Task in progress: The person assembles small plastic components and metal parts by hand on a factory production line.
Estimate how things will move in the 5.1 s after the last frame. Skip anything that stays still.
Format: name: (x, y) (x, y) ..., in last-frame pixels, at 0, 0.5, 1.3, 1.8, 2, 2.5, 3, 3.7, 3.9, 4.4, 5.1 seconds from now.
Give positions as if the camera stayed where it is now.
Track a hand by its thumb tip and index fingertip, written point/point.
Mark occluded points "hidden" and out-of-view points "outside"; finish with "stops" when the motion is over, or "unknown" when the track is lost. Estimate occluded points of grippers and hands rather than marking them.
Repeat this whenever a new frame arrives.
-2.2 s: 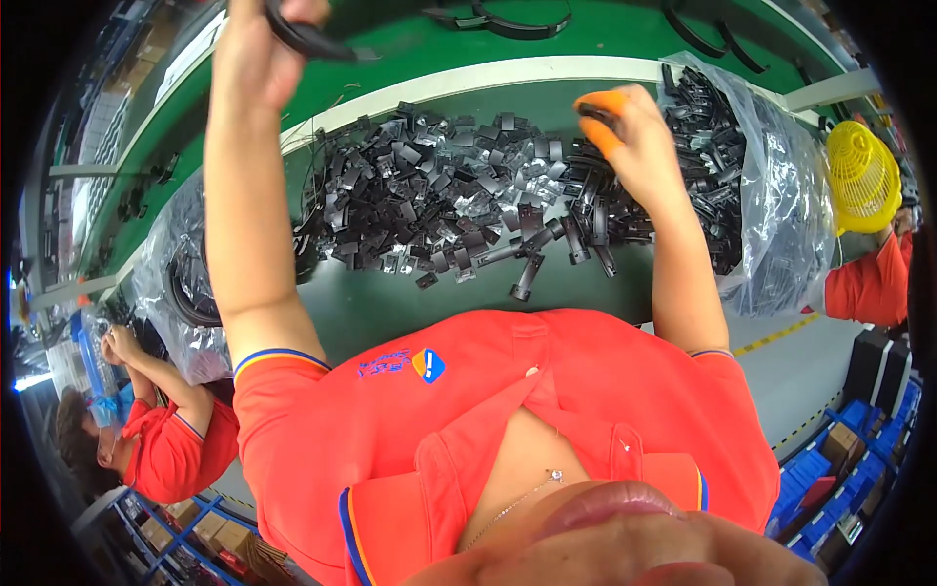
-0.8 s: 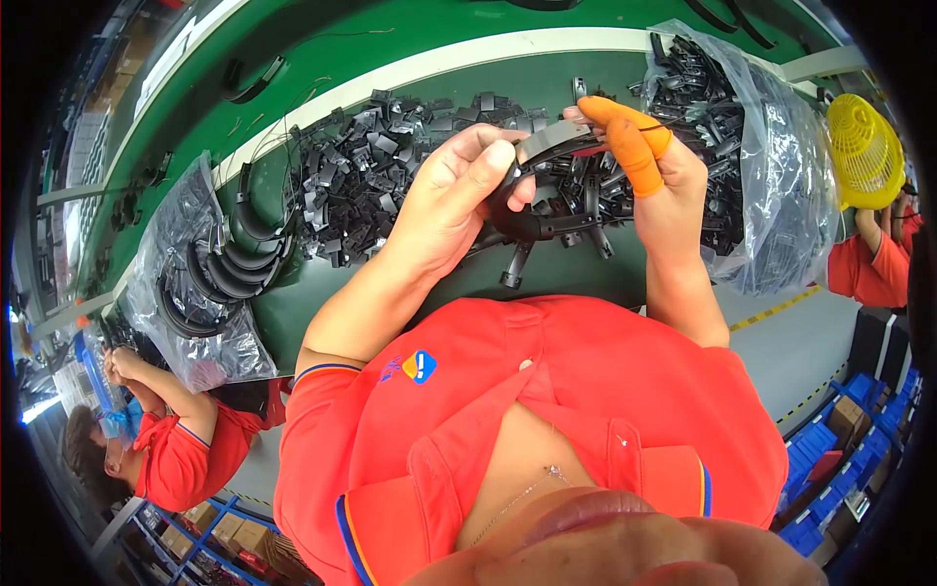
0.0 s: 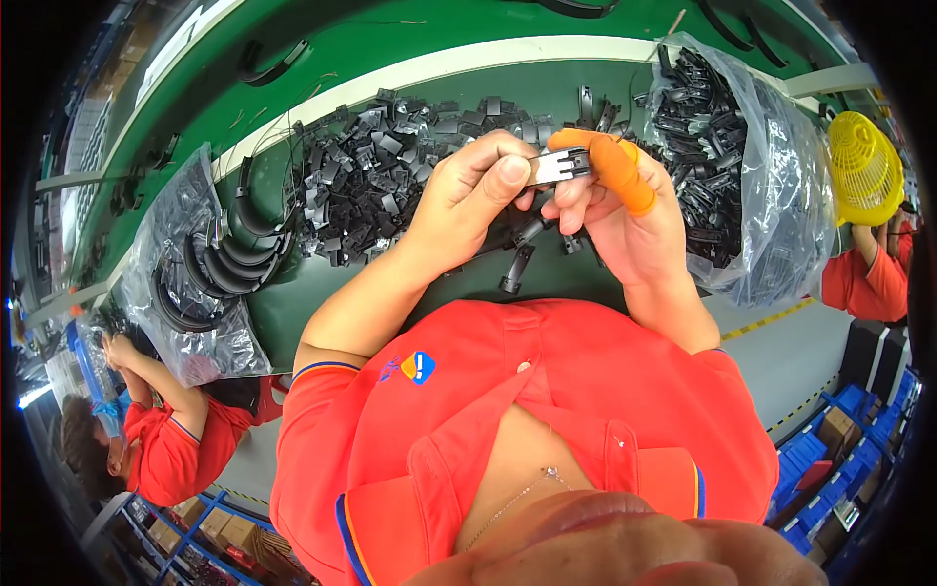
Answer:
black headphone headband with metal ends: (518, 202) (513, 203) (529, 240) (363, 152) (316, 168) (506, 147) (529, 156) (540, 187) (563, 191) (570, 228) (563, 40)
long black plastic slider piece: (574, 164) (574, 171) (571, 202) (479, 106) (449, 101) hidden hidden hidden hidden hidden hidden
small black plastic cover: hidden hidden hidden hidden (506, 99) (587, 149) (538, 168) (537, 189) (548, 201) (573, 231) hidden
left hand: (523, 162)/(533, 184) (540, 183)/(537, 187) (545, 233)/(577, 214) (267, 114)/(298, 60) (208, 138)/(229, 78) (509, 157)/(515, 107) (537, 183)/(536, 133) (544, 198)/(555, 173) (548, 182)/(569, 161) (604, 282)/(598, 231) (556, 71)/(561, 47)
right hand: (624, 144)/(559, 136) (599, 168)/(564, 147) (586, 158)/(573, 154) (508, 84)/(506, 71) (504, 108)/(510, 89) (604, 150)/(596, 114) (563, 166)/(551, 120) (542, 193)/(533, 147) (555, 203)/(547, 148) (560, 240)/(562, 186) (635, 80)/(621, 56)

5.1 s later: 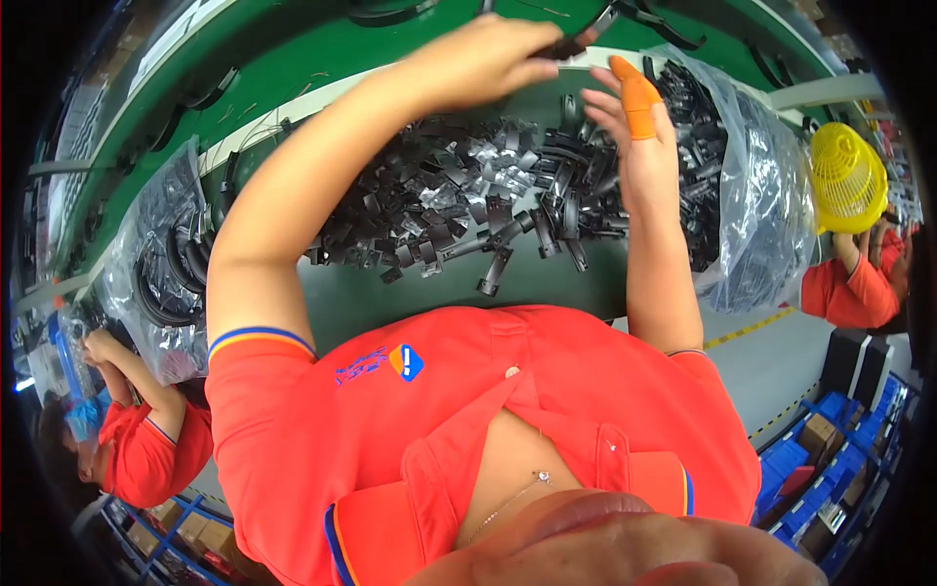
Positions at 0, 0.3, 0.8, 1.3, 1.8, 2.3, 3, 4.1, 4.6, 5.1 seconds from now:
black headphone headband with metal ends: (556, 48) (556, 7) (556, 7) (556, 7) (556, 7) (556, 7) hidden hidden hidden hidden
black headphone headband with metal ends: hidden (157, 292) (172, 312) (119, 337) (498, 159) (490, 196) (493, 211) (491, 220) (500, 217) (512, 197)
long black plastic slider piece: hidden hidden hidden (618, 131) (565, 144) (540, 136) (560, 149) (553, 156) (559, 164) (566, 154)
left hand: (547, 78)/(554, 56) (477, 26)/(475, 1) (143, 270)/(134, 287) (62, 276)/(60, 279) (472, 121)/(502, 107) (489, 119)/(507, 96) (500, 135)/(527, 141) (501, 127)/(524, 147) (513, 141)/(528, 148) (526, 139)/(537, 152)
right hand: (624, 89)/(611, 66) (578, 102)/(594, 81) (587, 92)/(599, 91) (654, 124)/(632, 104) (612, 135)/(592, 111) (571, 128)/(563, 99) (614, 102)/(515, 116) (601, 128)/(587, 104) (609, 140)/(593, 126) (613, 151)/(568, 137)

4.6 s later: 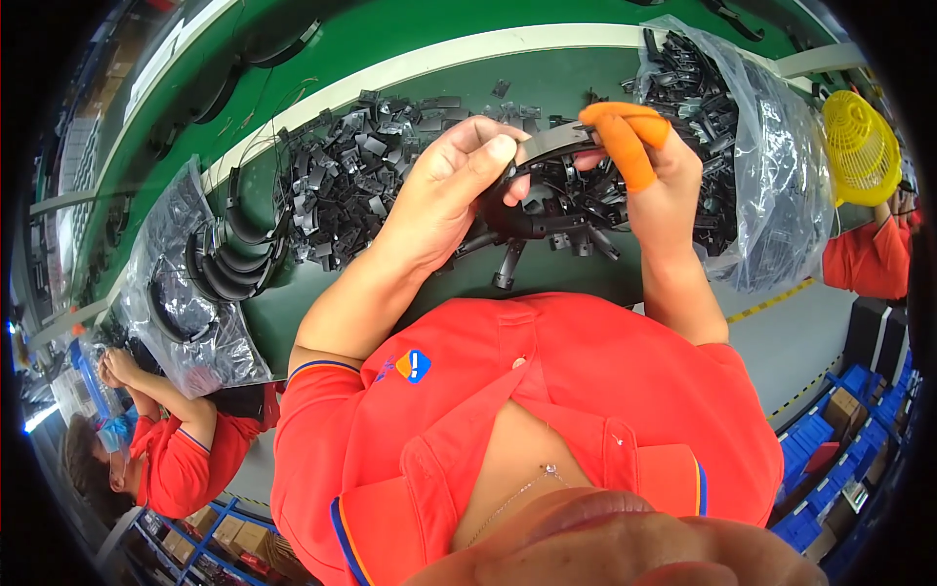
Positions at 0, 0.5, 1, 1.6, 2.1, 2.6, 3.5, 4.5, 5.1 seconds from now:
black headphone headband with metal ends: (501, 214) (513, 190) (520, 188) (503, 210) (338, 130) (391, 141) (507, 158) (542, 162) (575, 204)
long black plastic slider piece: (556, 154) (562, 143) (557, 167) (551, 176) (419, 75) hidden hidden hidden hidden
small black plastic cover: hidden hidden hidden hidden (500, 106) (513, 83) (519, 158) hidden (565, 206)
left hand: (504, 136)/(523, 140) (518, 132)/(533, 142) (552, 183)/(544, 158) (514, 190)/(547, 173) (271, 114)/(299, 55) (390, 108)/(398, 63) (523, 176)/(520, 128) (551, 163)/(555, 136) (601, 245)/(585, 172)
right hand: (607, 124)/(589, 110) (612, 136)/(563, 125) (573, 134)/(560, 135) (571, 121)/(550, 126) (498, 93)/(506, 75) (512, 88)/(514, 75) (542, 121)/(509, 98) (563, 134)/(535, 112) (544, 210)/(543, 163)

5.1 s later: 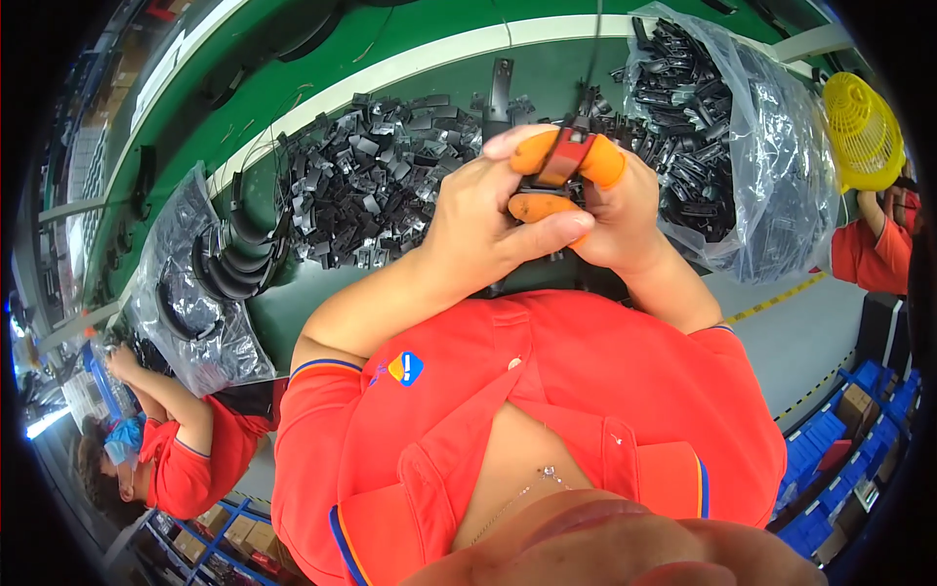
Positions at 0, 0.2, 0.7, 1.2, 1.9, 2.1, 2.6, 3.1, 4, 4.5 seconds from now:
black headphone headband with metal ends: (542, 188) (544, 194) (544, 137) outside outside outside outside outside hidden hidden
black headphone headband with metal ends: hidden hidden hidden (332, 21) (349, 11) (340, 73) (475, 189) (481, 202) (488, 211) (493, 212)
long black plastic slider piece: hidden hidden hidden hidden (583, 85) (612, 58) (518, 109) (511, 125) (536, 136) (541, 136)
left hand: (580, 231)/(563, 158) (587, 240)/(573, 167) (575, 180)/(566, 160) outside outside (233, 25)/outside (421, 108)/(464, 99) (455, 111)/(493, 90) (467, 122)/(499, 125) (475, 126)/(502, 132)
right hand: (521, 198)/(515, 152) (525, 213)/(522, 163) (527, 154)/(525, 121) (660, 80)/(659, 52) (602, 96)/(608, 85) (621, 79)/(622, 62) (548, 113)/(533, 84) (544, 110)/(525, 87) (583, 117)/(562, 99) (588, 123)/(574, 104)

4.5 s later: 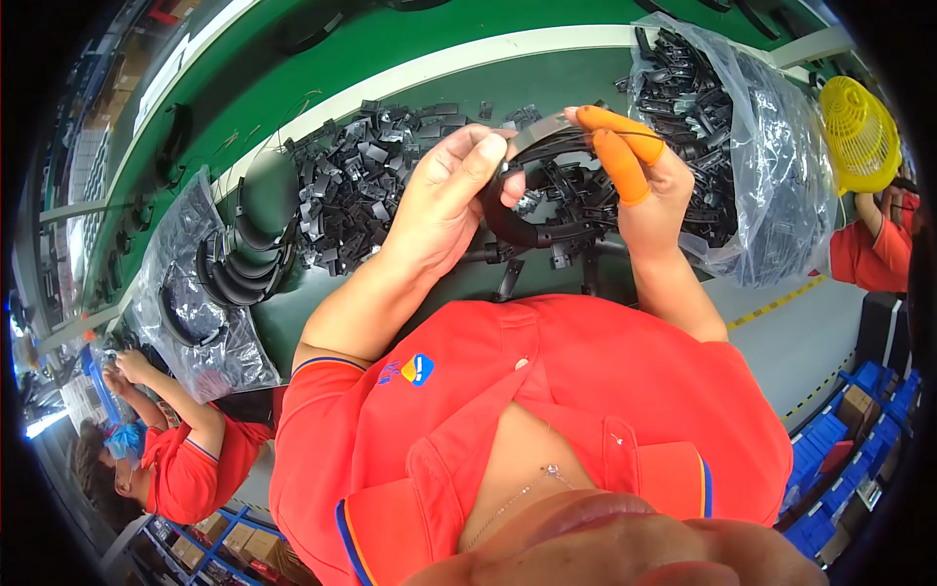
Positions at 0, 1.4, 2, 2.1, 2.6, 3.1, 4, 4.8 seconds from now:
black headphone headband with metal ends: (502, 220) (513, 193) (358, 133) (330, 117) (401, 146) (496, 133) (551, 143) (572, 200)
long black plastic slider piece: (553, 145) (553, 173) (468, 94) (434, 65) hidden hidden hidden hidden
small black plastic cover: hidden hidden hidden hidden (562, 105) (550, 130) hidden (563, 204)
left hand: (490, 135)/(515, 141) (527, 201)/(543, 169) (301, 93)/(348, 56) (264, 91)/(293, 45) (403, 98)/(435, 64) (512, 157)/(504, 109) (543, 179)/(557, 147) (599, 235)/(580, 177)
right hand: (598, 133)/(584, 114) (570, 139)/(554, 143) (580, 77)/(553, 76) (550, 107)/(544, 89) (563, 122)/(559, 102) (568, 139)/(568, 103) (543, 154)/(522, 130) (550, 212)/(547, 168)

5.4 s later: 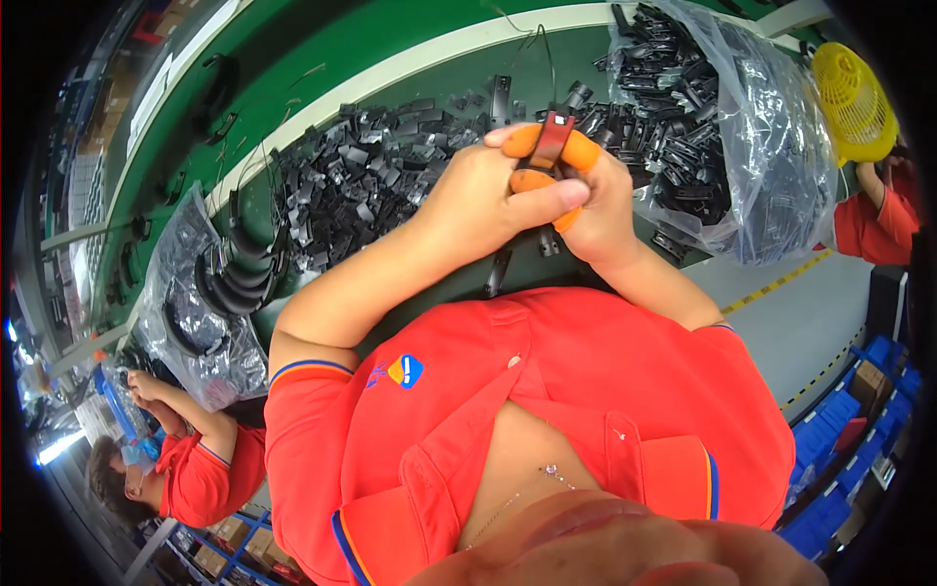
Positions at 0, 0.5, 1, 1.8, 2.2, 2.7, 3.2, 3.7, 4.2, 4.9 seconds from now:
black headphone headband with metal ends: (539, 167) (348, 4) (372, 2) (372, 2) (372, 2) (372, 2) hidden hidden hidden hidden
black headphone headband with metal ends: hidden outside outside (453, 166) (473, 205) (478, 213) (486, 202) (484, 186) (486, 190) (451, 167)
long black plastic slider piece: hidden hidden (544, 130) (505, 131) (494, 128) (521, 136) (525, 132) (524, 139) (515, 166) (478, 116)
left hand: (577, 211)/(560, 176) (360, 35)/(359, 12) outside (413, 124)/(455, 97) (440, 128)/(484, 105) (455, 133)/(493, 138) (465, 140)/(486, 138) (471, 145)/(491, 163) (512, 183)/(504, 159) (428, 168)/(473, 146)
right hand: (522, 179)/(512, 147) (570, 110)/(565, 82) (569, 121)/(570, 109) (544, 107)/(534, 79) (521, 111)/(517, 86) (568, 86)/(513, 95) (561, 96)/(543, 95) (568, 116)/(514, 117) (528, 137)/(519, 132) (544, 72)/(500, 84)

